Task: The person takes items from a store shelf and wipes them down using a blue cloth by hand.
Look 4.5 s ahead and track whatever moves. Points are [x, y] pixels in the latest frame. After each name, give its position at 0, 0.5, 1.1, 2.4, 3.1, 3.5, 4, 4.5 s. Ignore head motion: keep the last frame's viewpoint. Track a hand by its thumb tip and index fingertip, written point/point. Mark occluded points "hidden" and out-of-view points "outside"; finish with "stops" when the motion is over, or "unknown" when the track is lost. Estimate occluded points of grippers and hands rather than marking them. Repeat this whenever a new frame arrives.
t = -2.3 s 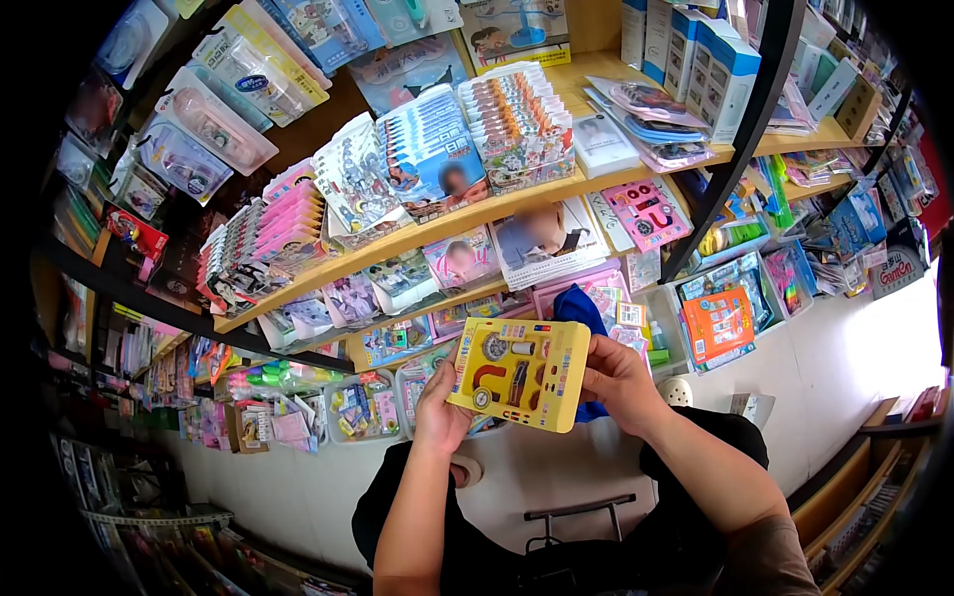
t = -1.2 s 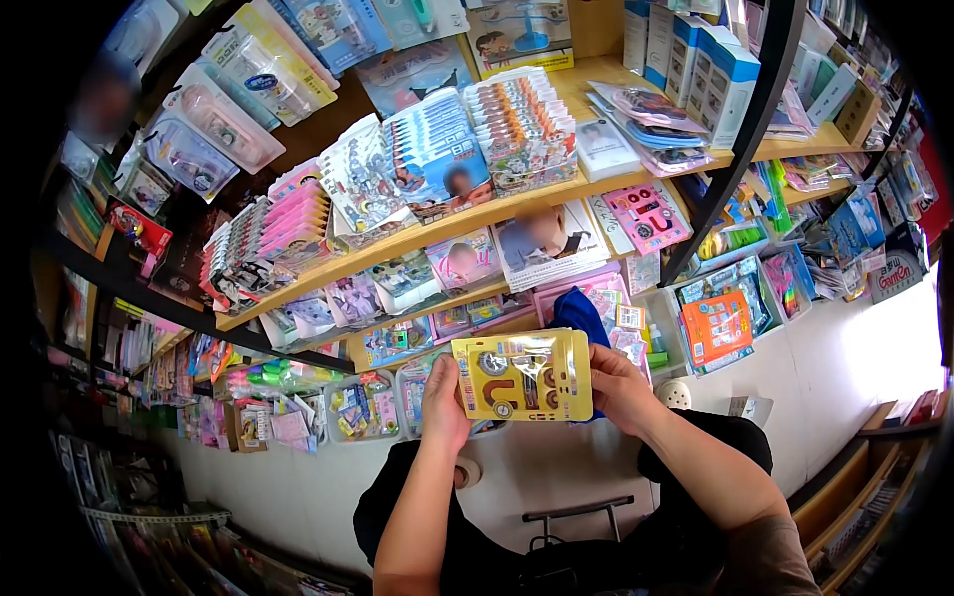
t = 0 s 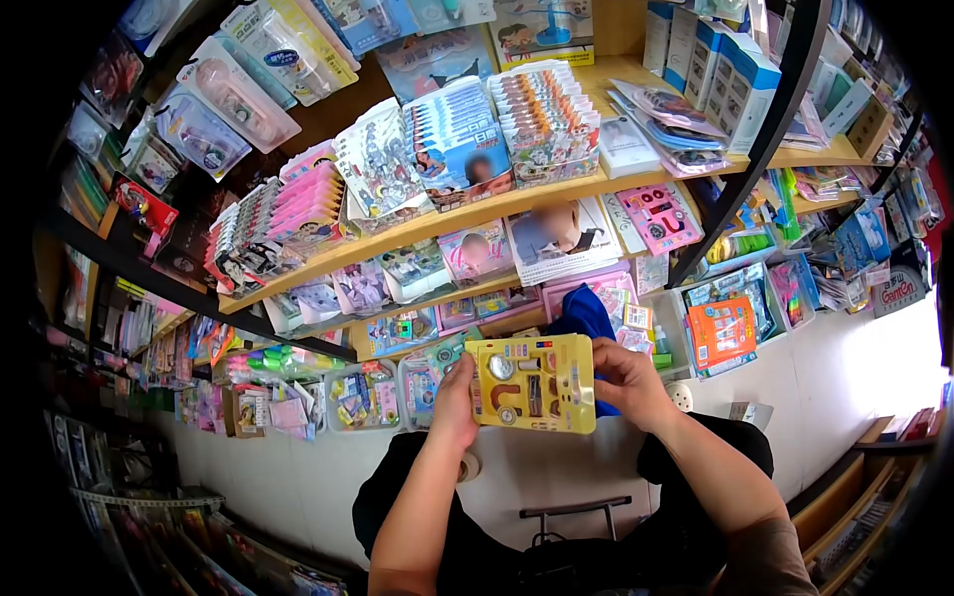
yellow magnet toy package: [532, 383] [532, 382] [533, 384] [543, 394] [526, 380] [533, 385] [538, 393] [557, 405]
left hand: [465, 354]/[488, 350] [469, 354]/[485, 352] [461, 364]/[478, 351] [528, 463]/[470, 355] [451, 362]/[454, 334] [470, 365]/[476, 338] [480, 371]/[483, 345] [495, 380]/[502, 352]
right hand: [581, 384]/[580, 377] [583, 379]/[581, 378] [586, 388]/[571, 363] [598, 371]/[580, 360] [596, 393]/[572, 371] [645, 345]/[558, 369] [610, 356]/[546, 371] [606, 363]/[549, 382]

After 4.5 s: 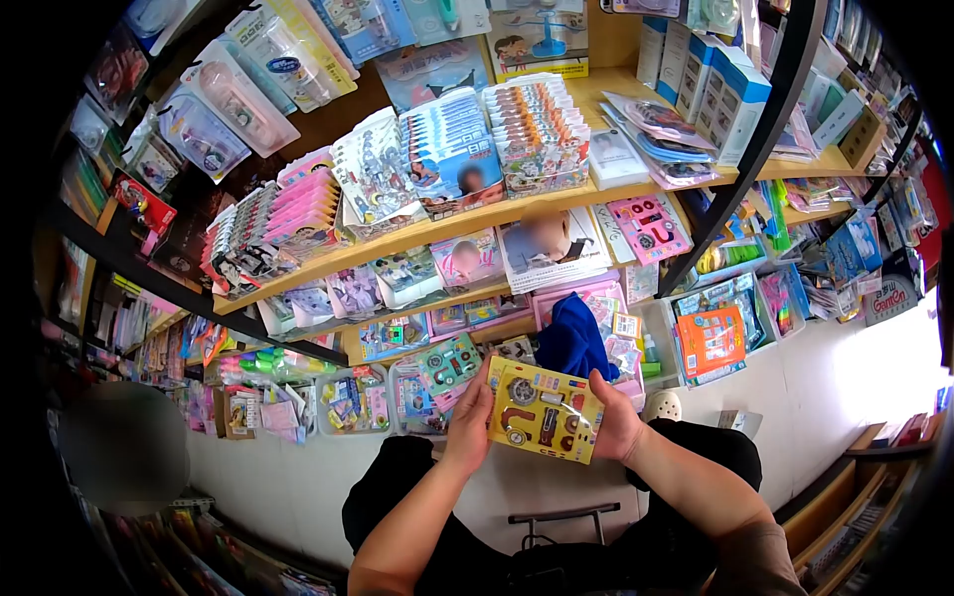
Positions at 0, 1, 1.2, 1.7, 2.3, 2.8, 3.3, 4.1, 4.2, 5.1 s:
yellow magnet toy package: [544, 410] [540, 385] [539, 380] [534, 375] [535, 376] [534, 380] [522, 375] [495, 365] [500, 358] [530, 370]
left hand: [484, 385]/[491, 358] [481, 376]/[477, 349] [481, 376]/[472, 348] [475, 375]/[470, 348] [478, 374]/[469, 345] [484, 374]/[475, 344] [451, 359]/[497, 356] [425, 349]/[442, 340] [422, 351]/[442, 343] [472, 391]/[467, 376]
right hand: [592, 369]/[537, 388] [573, 355]/[561, 359] [568, 369]/[576, 360] [574, 362]/[575, 359] [575, 367]/[575, 365] [573, 382]/[570, 376] [572, 396]/[558, 385] [541, 410]/[533, 404] [556, 388]/[545, 388] [592, 362]/[579, 359]

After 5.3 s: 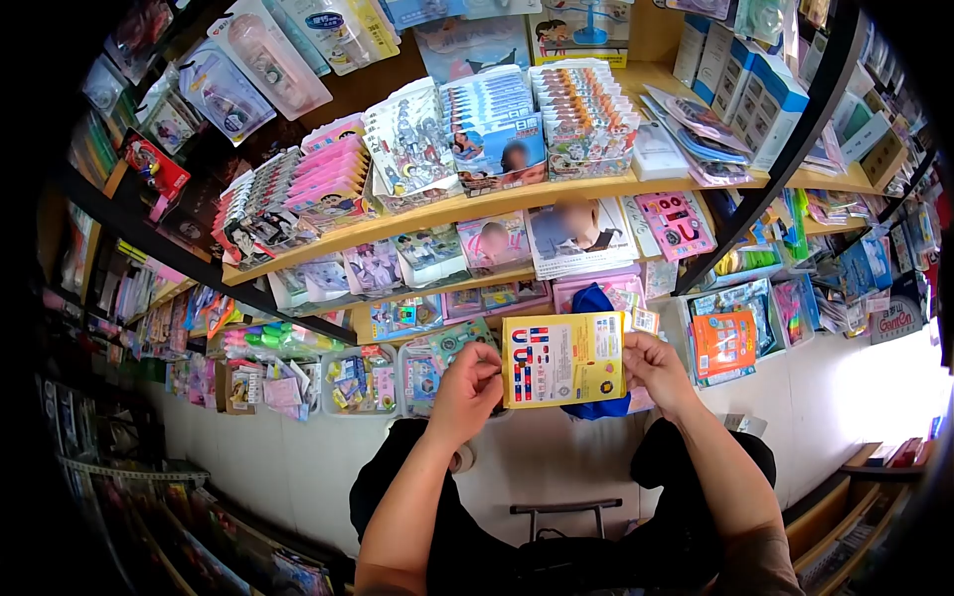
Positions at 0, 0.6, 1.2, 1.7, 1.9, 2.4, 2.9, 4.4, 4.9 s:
yellow magnet toy package: [563, 359] [567, 361] [566, 367] [577, 345] [573, 354] [571, 348] [569, 349] [578, 355] [540, 286]
left hand: [500, 377]/[497, 363] [508, 365]/[508, 357] [509, 366]/[512, 360] [526, 380]/[509, 347] [518, 368]/[515, 345] [516, 367]/[535, 354] [517, 367]/[530, 349] [521, 369]/[514, 347] [510, 334]/[492, 328]
right hand: [623, 352]/[611, 347] [625, 345]/[615, 344] [623, 348]/[611, 345] [634, 333]/[623, 334] [629, 338]/[619, 339] [627, 336]/[621, 331] [617, 350]/[614, 330] [630, 332]/[631, 305] [570, 349]/[579, 298]

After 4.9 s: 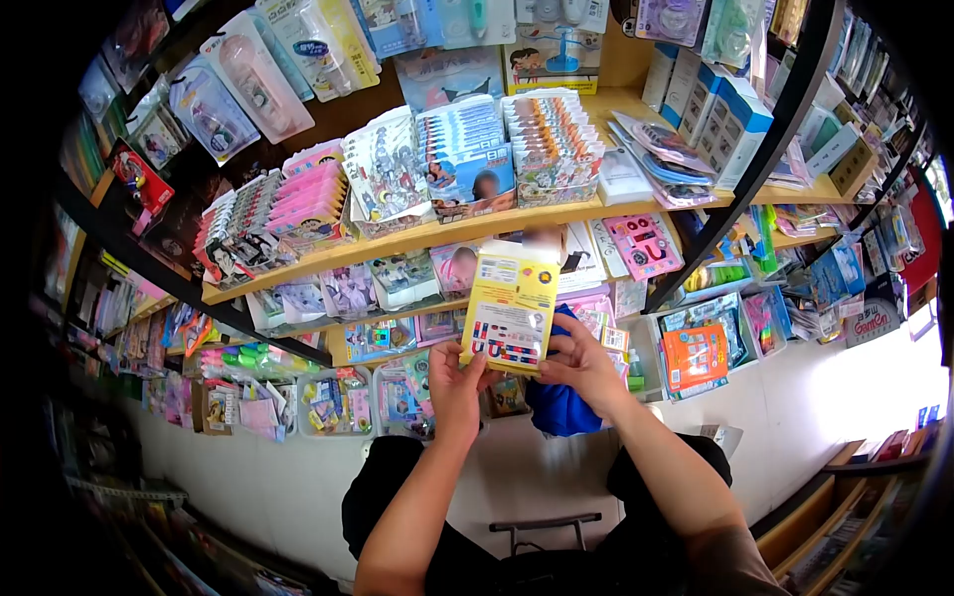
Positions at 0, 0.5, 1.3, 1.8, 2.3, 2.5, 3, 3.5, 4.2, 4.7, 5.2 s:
yellow magnet toy package: [510, 308] [497, 294] [497, 291] [495, 291] [493, 291] [493, 290] [495, 292] [495, 292] [515, 298] stops
left hand: [482, 355]/[464, 349] [469, 342]/[458, 334] [476, 346]/[467, 346] [482, 348]/[469, 343] [480, 343]/[468, 337] [481, 343]/[473, 340] [483, 346]/[468, 341] [487, 348]/[468, 336] [501, 355]/[487, 340] stops
right hand: [540, 368]/[548, 319] [519, 336]/[523, 329] [520, 332]/[540, 321] [522, 336]/[540, 321] [520, 333]/[533, 324] [517, 334]/[525, 328] [520, 331]/[537, 319] [522, 331]/[541, 316] [527, 343]/[540, 327] [524, 348]/[527, 326] [525, 340]/[546, 324]

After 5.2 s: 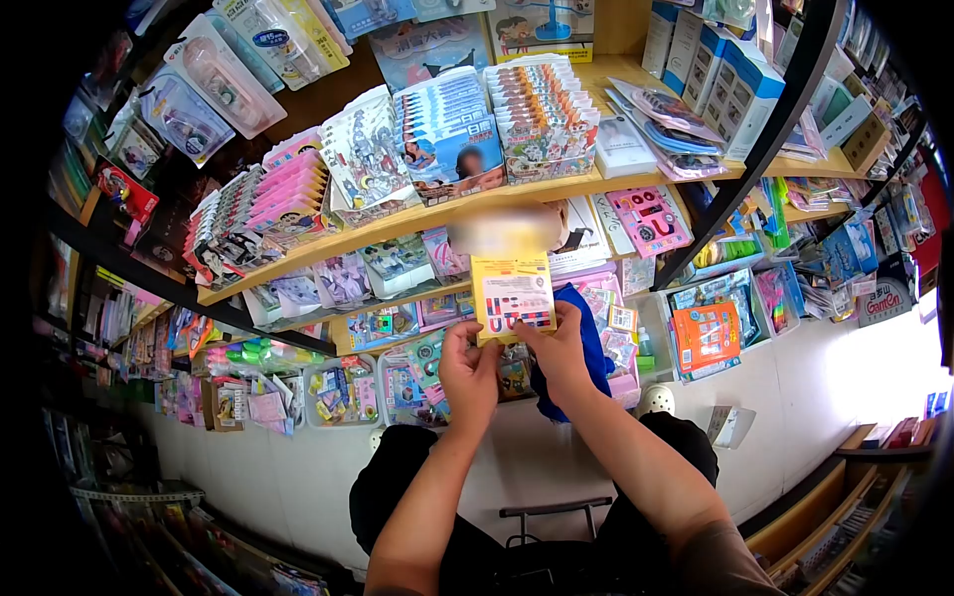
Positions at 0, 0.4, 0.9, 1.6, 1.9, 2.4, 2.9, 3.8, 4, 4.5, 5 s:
yellow magnet toy package: [511, 282] [498, 284] [493, 287] [484, 296] [480, 298] [475, 296] [480, 295] [486, 288] [485, 288] [491, 289] [491, 293]
left hand: [492, 342]/[479, 328] [474, 340]/[459, 326] [473, 341]/[457, 334] [492, 344]/[463, 342] [495, 349]/[466, 347] [491, 351]/[494, 334] [504, 347]/[503, 330] [486, 344]/[452, 322] [485, 342]/[450, 320] [479, 337]/[452, 320] [456, 333]/[448, 321]
right hand: [525, 326]/[547, 307] [510, 333]/[530, 288] [505, 340]/[526, 301] [508, 346]/[512, 301] [506, 349]/[509, 306] [507, 350]/[503, 308] [515, 343]/[512, 305] [515, 329]/[510, 328] [511, 334]/[506, 330] [512, 337]/[507, 334] [510, 341]/[511, 319]

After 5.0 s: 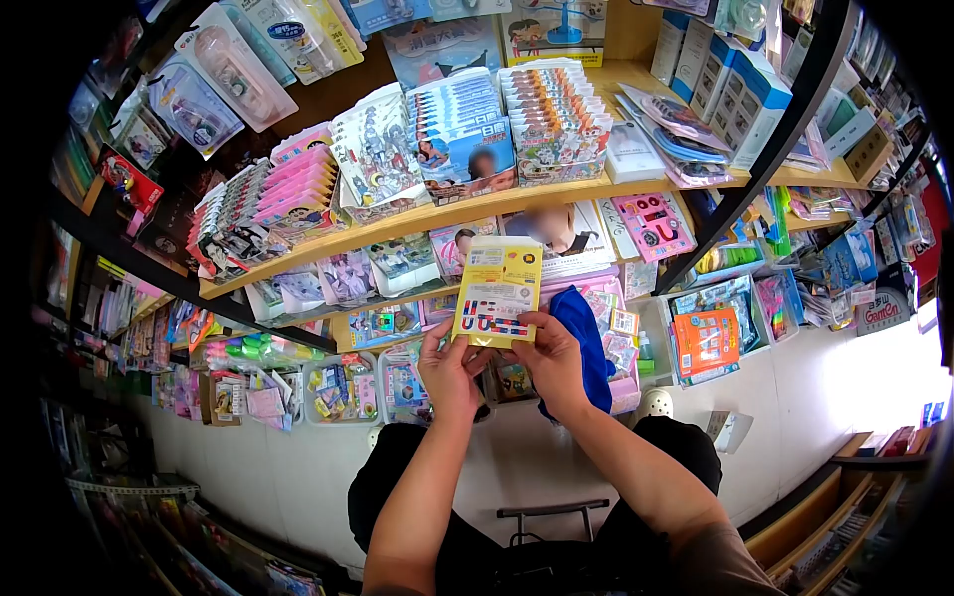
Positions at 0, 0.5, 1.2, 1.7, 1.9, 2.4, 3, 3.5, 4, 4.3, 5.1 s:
yellow magnet toy package: [498, 294] [500, 294] [508, 288] [512, 285] [513, 283] [521, 284] [514, 285] [529, 284] [509, 342] [536, 362] [535, 352]
left hand: [462, 333]/[453, 320] [462, 336]/[463, 306] [474, 336]/[479, 314] [495, 340]/[487, 306] [497, 338]/[488, 305] [509, 334]/[498, 310] [508, 332]/[495, 316] [515, 348]/[497, 325] [495, 344]/[483, 319] [523, 359]/[514, 336] [559, 397]/[494, 325]
right hand: [515, 342]/[517, 320] [517, 343]/[514, 330] [528, 341]/[527, 321] [539, 324]/[537, 318] [542, 321]/[539, 309] [538, 325]/[541, 313] [550, 326]/[554, 305] [549, 347]/[562, 302] [559, 371]/[569, 312] [566, 354]/[572, 308] [550, 370]/[559, 350]

